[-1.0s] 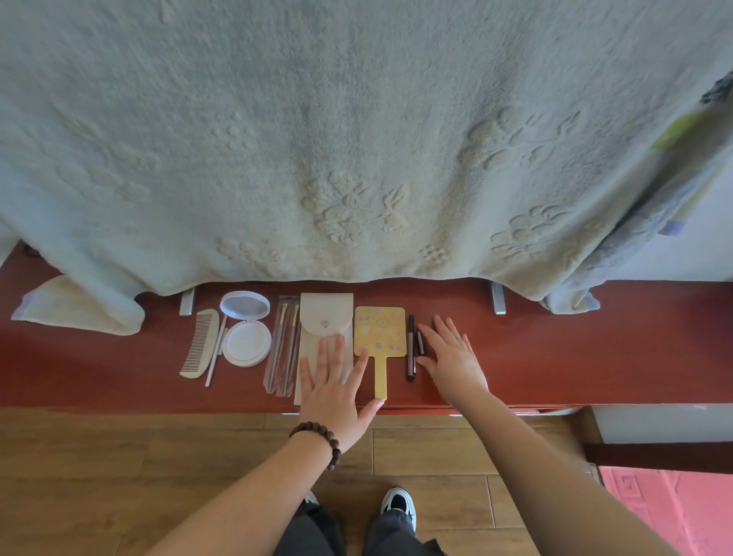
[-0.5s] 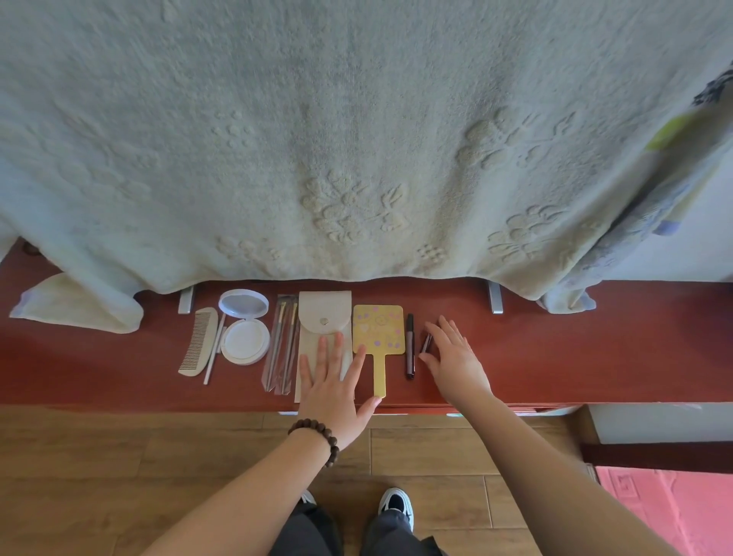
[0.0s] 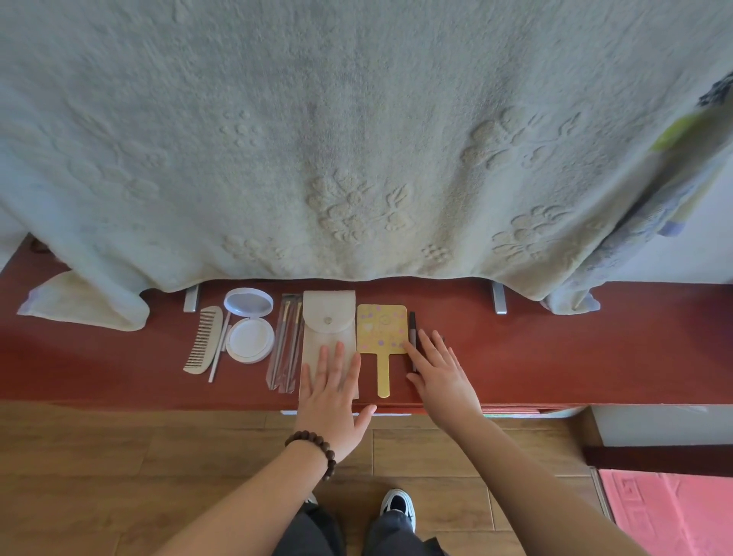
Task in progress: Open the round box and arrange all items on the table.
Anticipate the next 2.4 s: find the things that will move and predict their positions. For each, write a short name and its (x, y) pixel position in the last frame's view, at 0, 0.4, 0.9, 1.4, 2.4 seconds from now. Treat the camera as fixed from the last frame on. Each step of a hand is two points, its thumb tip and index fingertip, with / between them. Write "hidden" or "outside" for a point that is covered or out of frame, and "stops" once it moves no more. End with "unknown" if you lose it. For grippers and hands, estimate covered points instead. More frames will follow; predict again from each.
left hand: (375, 397)/(352, 346) (376, 400)/(358, 348) (400, 421)/(397, 371) (367, 401)/(358, 352) (342, 381)/(327, 336)
right hand: (410, 367)/(407, 335) (410, 371)/(407, 336) (412, 374)/(410, 339) (393, 381)/(390, 345) (368, 375)/(376, 338)

